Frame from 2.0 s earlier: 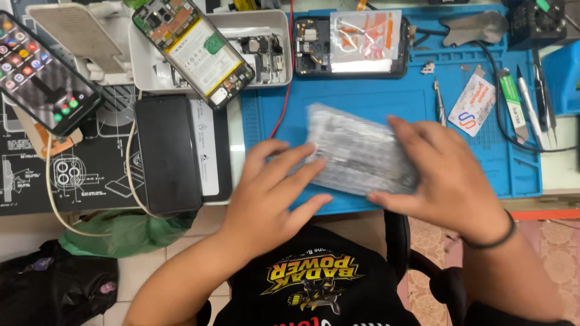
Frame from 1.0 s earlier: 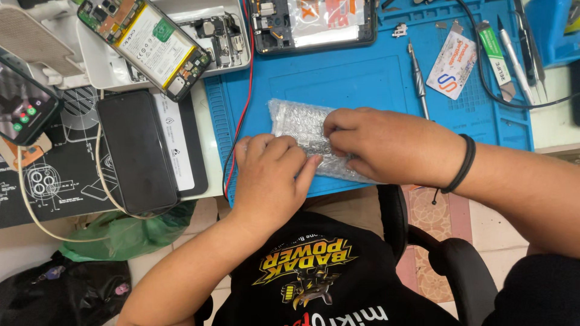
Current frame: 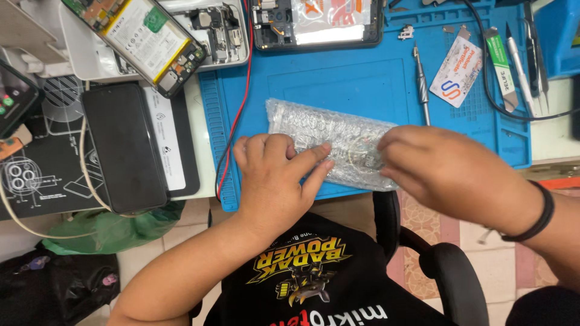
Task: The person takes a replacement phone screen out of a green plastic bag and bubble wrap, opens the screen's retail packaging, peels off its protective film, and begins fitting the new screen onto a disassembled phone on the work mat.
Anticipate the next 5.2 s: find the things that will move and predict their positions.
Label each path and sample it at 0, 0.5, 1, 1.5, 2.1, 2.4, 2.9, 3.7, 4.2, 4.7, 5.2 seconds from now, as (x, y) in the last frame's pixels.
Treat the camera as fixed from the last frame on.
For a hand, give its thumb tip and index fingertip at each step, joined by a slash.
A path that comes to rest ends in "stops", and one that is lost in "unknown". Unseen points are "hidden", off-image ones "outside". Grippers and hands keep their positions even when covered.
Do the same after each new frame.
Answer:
clear bubble wrap: (332, 145) (329, 147) (325, 153) (336, 155) (323, 161) (326, 159) (302, 140) (340, 110) (381, 102) (420, 119) (426, 125)
black and gold screen package: hidden hidden hidden hidden hidden hidden hidden (383, 114) (424, 120) (454, 141) (449, 141)
left hand: (329, 165)/(327, 147) (329, 172)/(335, 149) (326, 178)/(332, 156) (330, 177)/(338, 157) (328, 235)/(323, 224) (326, 191)/(316, 162) (340, 172)/(335, 173) (360, 200)/(350, 177) (336, 199)/(336, 176) (318, 195)/(314, 171) (327, 201)/(332, 185)
right hand: (386, 174)/(387, 160) (364, 175)/(357, 158) (365, 178)/(353, 158) (391, 185)/(397, 172) (359, 199)/(361, 162) (376, 167)/(374, 146) (347, 178)/(364, 147) (386, 166)/(395, 152) (386, 169)/(398, 140) (406, 189)/(418, 155) (392, 184)/(412, 150)

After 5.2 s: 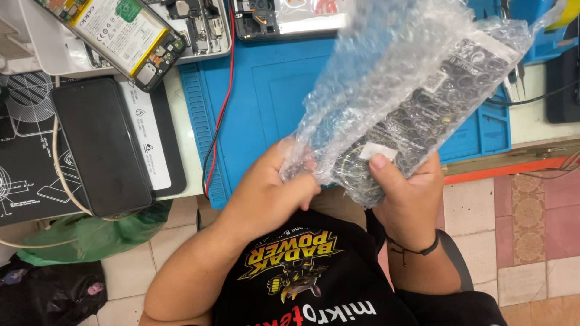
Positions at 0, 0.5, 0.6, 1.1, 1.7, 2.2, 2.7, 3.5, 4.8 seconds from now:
clear bubble wrap: (403, 100) (397, 115) (397, 118) (398, 126) (361, 144) (351, 160) (344, 183) (333, 114) (119, 178)
black and gold screen package: (426, 113) (420, 135) (420, 140) (417, 152) (377, 152) (358, 172) (347, 193) (316, 127) (333, 136)
left hand: (314, 180)/(318, 165) (310, 185)/(305, 167) (309, 190)/(310, 165) (320, 187)/(312, 168) (326, 198)/(311, 131) (338, 172)/(336, 130) (292, 107)/(291, 106) (318, 160)/(313, 127) outside
right hand: (376, 159)/(392, 126) (374, 175)/(382, 140) (377, 180)/(383, 141) (389, 188)/(386, 140) (384, 172)/(379, 128) (355, 167)/(362, 119) (346, 195)/(353, 155) (399, 96)/(396, 76) (370, 162)/(366, 149)

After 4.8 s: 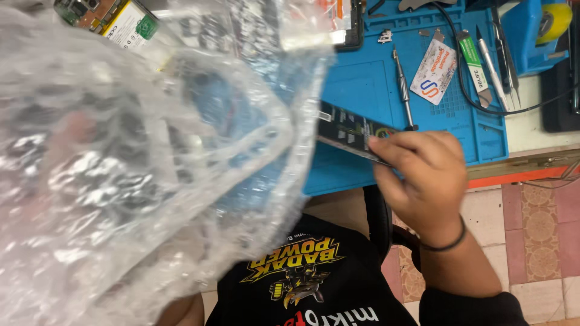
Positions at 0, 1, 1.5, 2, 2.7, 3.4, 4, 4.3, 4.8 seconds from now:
clear bubble wrap: (154, 163) (323, 179) hidden hidden hidden outside outside outside hidden
black and gold screen package: (344, 129) (326, 132) (326, 132) (331, 137) (361, 133) (345, 146) (350, 156) (350, 157) (347, 178)
left hand: (29, 191)/(16, 113) (312, 223)/(308, 173) (316, 192)/(295, 152) (330, 193)/(350, 124) (340, 185)/(351, 84) (338, 205)/(351, 115) (330, 177)/(344, 124) (334, 173)/(333, 130) (319, 168)/(311, 157)
right hand: (379, 158)/(375, 143) (332, 216)/(329, 169) unknown

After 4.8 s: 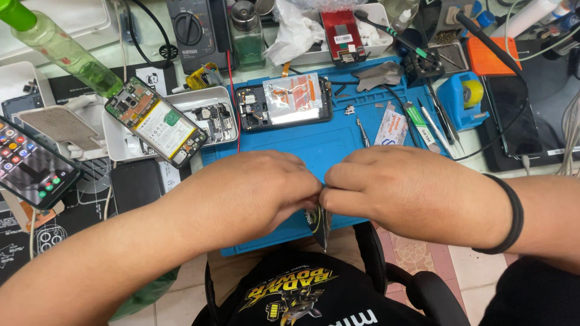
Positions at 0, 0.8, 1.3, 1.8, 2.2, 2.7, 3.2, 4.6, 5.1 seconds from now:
black and gold screen package: (320, 217) (319, 221) (327, 220) (329, 170) (321, 168) (327, 178) (330, 180) (312, 220) (316, 225)
left hand: (305, 212)/(299, 204) (293, 216)/(306, 206) (310, 216)/(316, 196) (333, 169)/(322, 165) (334, 195)/(327, 182) (333, 203)/(328, 191) (328, 204)/(320, 190) (316, 274)/(308, 270) (314, 276)/(316, 273)
right hand: (365, 210)/(339, 203) (370, 215)/(345, 213) (379, 204)/(350, 201) (390, 160)/(400, 129) (351, 173)/(382, 134) (353, 182)/(376, 162) (348, 184)/(367, 159) (341, 224)/(323, 192) (323, 203)/(313, 181)

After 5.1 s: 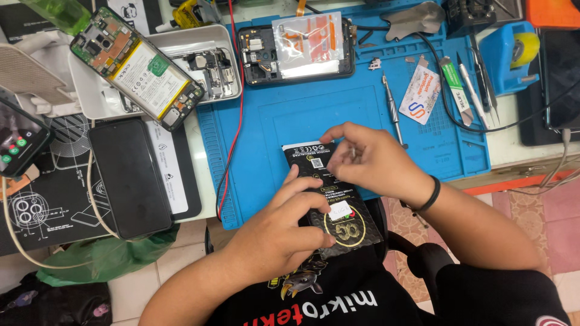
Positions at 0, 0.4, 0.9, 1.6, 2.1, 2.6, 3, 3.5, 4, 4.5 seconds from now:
black and gold screen package: (331, 197) (330, 197) (330, 197) (318, 154) (319, 151) (334, 139) (342, 144) (311, 162) (306, 164) (297, 164)
left hand: (322, 247)/(326, 245) (320, 246)/(324, 246) (321, 247)/(325, 245) (344, 193)/(284, 114) (341, 184)/(350, 107) (344, 174)/(350, 96) (337, 180)/(357, 102) (313, 172)/(344, 148) (303, 162)/(329, 165) (294, 159)/(320, 169)
right hand: (333, 169)/(323, 145) (336, 166)/(333, 146) (354, 169)/(321, 146) (328, 172)/(324, 142) (379, 166)/(382, 147) (375, 136)/(375, 135) (387, 136)/(384, 138) (377, 152)/(372, 130) (380, 143)/(379, 134) (402, 121)/(397, 108)

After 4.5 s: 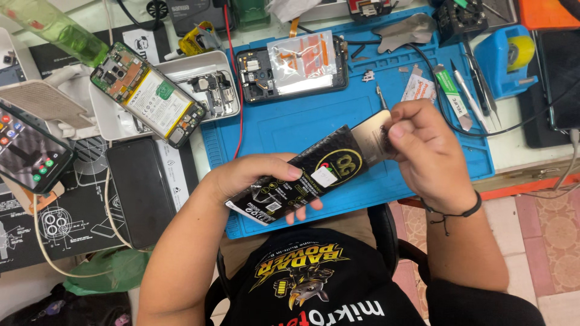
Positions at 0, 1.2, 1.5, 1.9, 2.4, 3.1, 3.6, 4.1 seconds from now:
black and gold screen package: (297, 177) (276, 141) outside (304, 34) stops
replacement phone screen: (372, 139) (435, 125) (423, 130) (416, 135) (404, 143) (401, 149) (361, 175) (359, 165)
red protective film: hidden (388, 125) (379, 131) (371, 136) (344, 137) (334, 152) (310, 195) (319, 203)
left hand: (294, 171)/(321, 180) (290, 140)/(298, 136) (337, 45)/outside (356, 138)/(341, 94) (336, 153)/(321, 117) (298, 172)/(299, 146) (264, 152)/(312, 166) (291, 155)/(355, 176)
right hand: (399, 131)/(394, 119) (495, 123)/(498, 112) (482, 127)/(482, 115) (477, 130)/(476, 115) (465, 147)/(472, 133) (468, 150)/(476, 135) (417, 161)/(427, 144) (376, 141)/(391, 103)

